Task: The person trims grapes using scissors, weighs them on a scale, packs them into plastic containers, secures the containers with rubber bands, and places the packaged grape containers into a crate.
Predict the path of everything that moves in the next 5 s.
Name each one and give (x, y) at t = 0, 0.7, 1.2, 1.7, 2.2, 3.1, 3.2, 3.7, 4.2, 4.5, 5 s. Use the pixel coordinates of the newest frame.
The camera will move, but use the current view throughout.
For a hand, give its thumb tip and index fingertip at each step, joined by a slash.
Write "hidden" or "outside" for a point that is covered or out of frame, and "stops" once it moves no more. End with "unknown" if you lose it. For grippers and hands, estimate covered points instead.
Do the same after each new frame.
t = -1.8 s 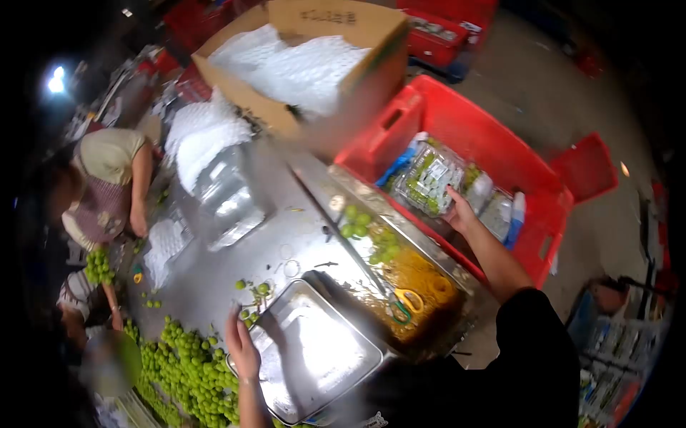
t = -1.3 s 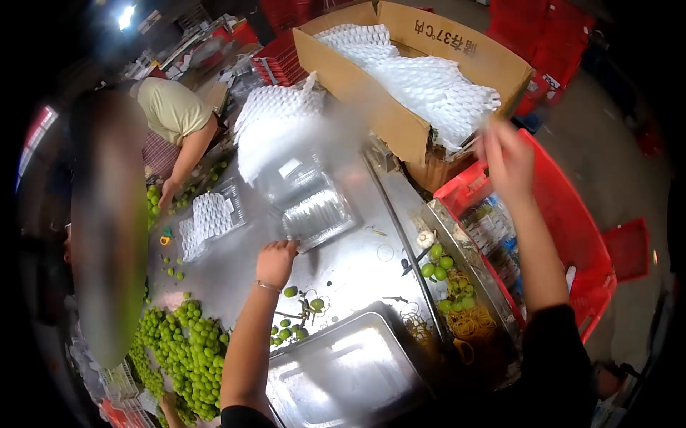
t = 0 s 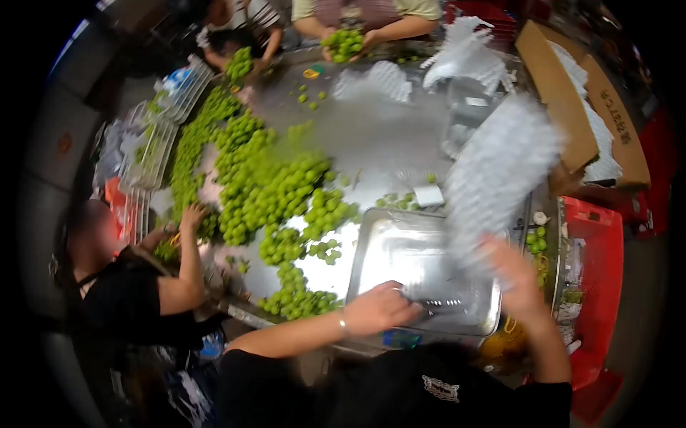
clear plastic clamshell container: (450, 287) (421, 306) stops
white foam net sleeve: (498, 177) (421, 279) (422, 275) (427, 274) (424, 246) stops
large green grape bunch: (305, 169) (296, 168) (315, 156) (319, 157) (387, 283) (420, 294) (420, 294) (414, 288) (406, 280) stops
small green grape cluster: hidden hidden hidden hidden hidden hidden hidden (281, 301) (283, 282) (286, 276) (284, 267)
left hand: (403, 311)/(416, 307) (319, 175)/(295, 170) (324, 170)/(311, 164) (314, 163)/(316, 165) (357, 267)/(370, 272) (360, 306)/(358, 270) (324, 300)/(321, 270) (240, 297)/(248, 285) (282, 290)/(281, 280) (287, 290)/(282, 279) (284, 276)/(283, 266)
right hand: (498, 270)/(487, 249) (422, 332)/(419, 316) (411, 319)/(408, 305) (421, 322)/(419, 306) (441, 300)/(434, 254) (475, 313)/(492, 290) (517, 320)/(520, 298) (422, 306)/(433, 279) (454, 289)/(457, 274) (474, 318)/(476, 301) outside/(416, 422)

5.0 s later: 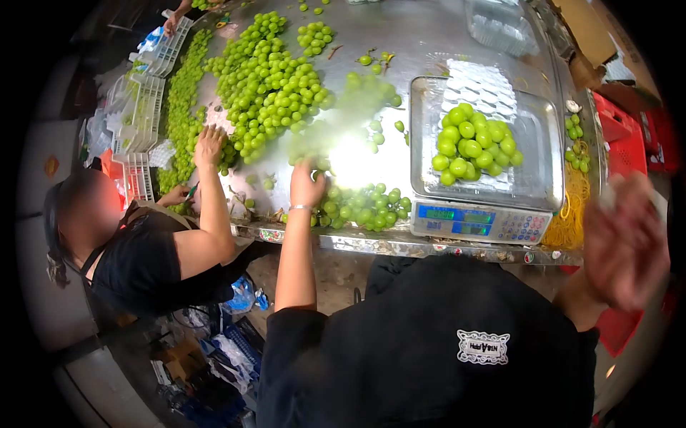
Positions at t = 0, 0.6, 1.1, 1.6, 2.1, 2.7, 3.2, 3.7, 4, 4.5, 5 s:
clear plastic clamshell container: (476, 158) (476, 158) (476, 158) (464, 148) (479, 151) (471, 157) (452, 172) (543, 168) (535, 159) (535, 159) (610, 163)
white foam net sleeve: (480, 98) (480, 98) (480, 98) (480, 98) (487, 146) (481, 152) (459, 174) (548, 167) (537, 161) (537, 161) (611, 169)
large green grape bunch: (475, 143) (475, 143) (475, 143) (475, 143) (479, 153) (471, 159) (449, 166) (540, 160) (530, 149) (530, 149) (607, 151)
small green grape cluster: (318, 168) (341, 165) (517, 174) (517, 180) hidden hidden hidden hidden hidden hidden hidden
thin yellow rubber band: hidden hidden hidden hidden hidden hidden hidden (586, 161) (554, 96) (517, 111) hidden
left hand: (321, 177)/(318, 166) (341, 160)/(338, 147) (520, 188)/(534, 163) (390, 147)/(400, 140) (433, 168)/(436, 155) (436, 194)/(435, 184) (426, 111)/(432, 113) (549, 172)/(554, 133) (480, 66)/(499, 81) (475, 97)/(461, 111) (557, 103)/(539, 100)

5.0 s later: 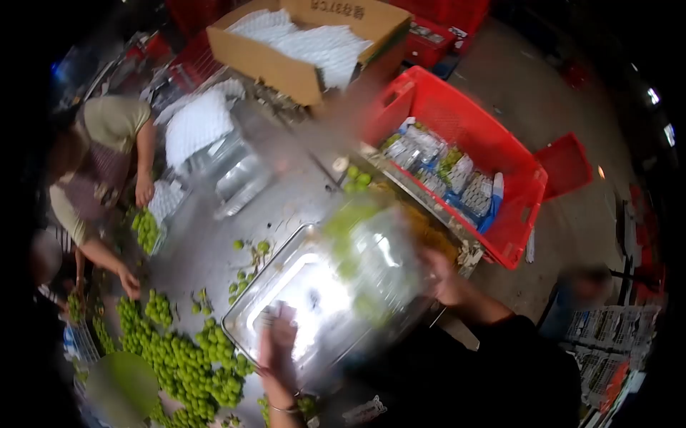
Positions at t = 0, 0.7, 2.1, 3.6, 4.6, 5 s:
clear plastic clamshell container: (375, 257) (421, 128) hidden (426, 134) stops
white foam net sleeve: (383, 257) (423, 124) hidden hidden hidden hidden
large green grape bunch: (362, 251) (415, 124) hidden hidden hidden hidden
clear clamshell with foam net and grapes: (156, 217) (156, 217) (166, 233) (295, 338) stops
small green grape cluster: hidden hidden hidden outside (269, 420) (251, 410)
left hand: (253, 369)/(269, 307) (226, 241)/(223, 226) (174, 269)/(170, 264) outside (271, 422)/(264, 422) (258, 417)/(252, 415)
right hand: (412, 248)/(397, 244) (423, 145)/(428, 142) (366, 96)/(360, 89) (376, 308)/(362, 300) (355, 344)/(348, 338) (355, 357)/(346, 355)

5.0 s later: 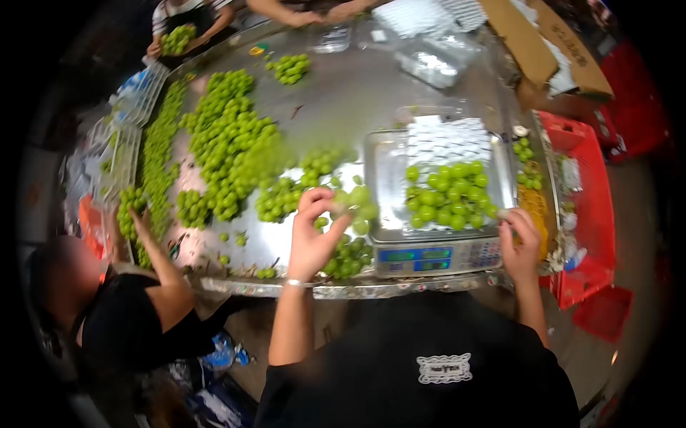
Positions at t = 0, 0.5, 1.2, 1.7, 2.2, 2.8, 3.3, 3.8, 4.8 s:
clear clamshell with foam net and grapes: (449, 189) (449, 189) (449, 189) (460, 182) (471, 175) (453, 184) (460, 183) (462, 193) (490, 210)
small green grape cluster: (355, 204) (448, 173) (448, 173) hidden hidden hidden hidden hidden hidden
left hand: (349, 219)/(345, 212) (268, 219)/(246, 194) (408, 178)/(407, 162) (432, 179)/(427, 170) (447, 187)/(449, 157) (442, 159)/(441, 131) (411, 220)/(401, 194) (409, 234)/(407, 228) (444, 160)/(432, 142)
right hand: (506, 224)/(505, 215) (544, 230)/(544, 221) (524, 222)/(527, 209) (544, 201)/(546, 188) unknown

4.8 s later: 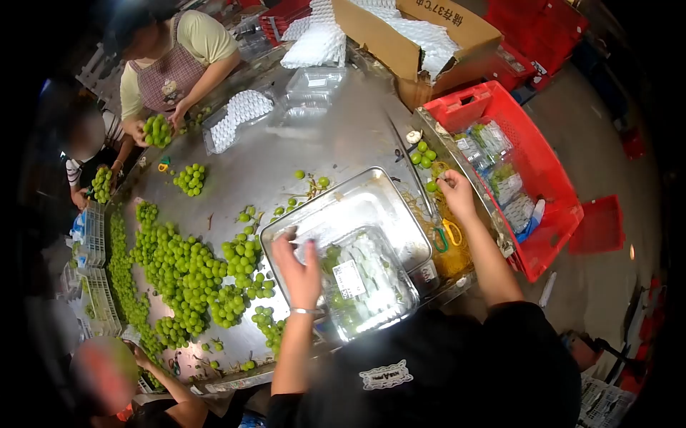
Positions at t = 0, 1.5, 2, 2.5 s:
clear clamshell with foam net and grapes: (362, 282) (362, 282) (362, 282) (402, 234)
thin yellow rubber band: hidden (468, 212) (373, 237) hidden
left hand: (314, 245)/(298, 233) (317, 256)/(302, 235) (316, 240)/(338, 255) (348, 267)/(346, 249)
right hand: (440, 180)/(441, 182) (467, 217)/(469, 216) (414, 204)/(420, 218) (434, 237)/(418, 219)

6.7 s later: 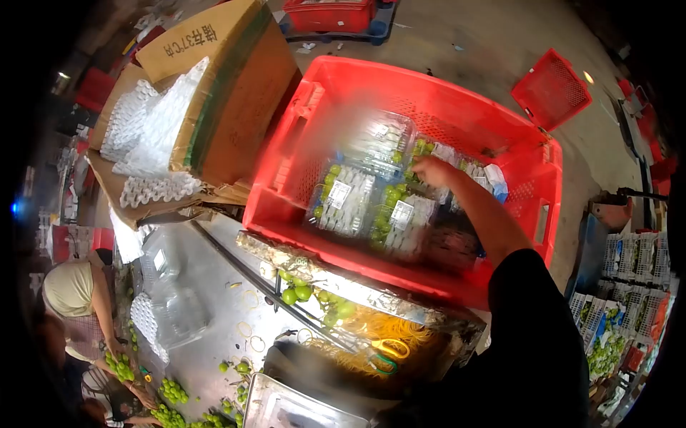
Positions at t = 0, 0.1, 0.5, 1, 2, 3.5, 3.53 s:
clear plastic clamshell container: (177, 310) (177, 310) (177, 310) (176, 323) (184, 319) outside outside
white foam net sleeve: hidden hidden hidden (122, 224) (150, 152) outside outside

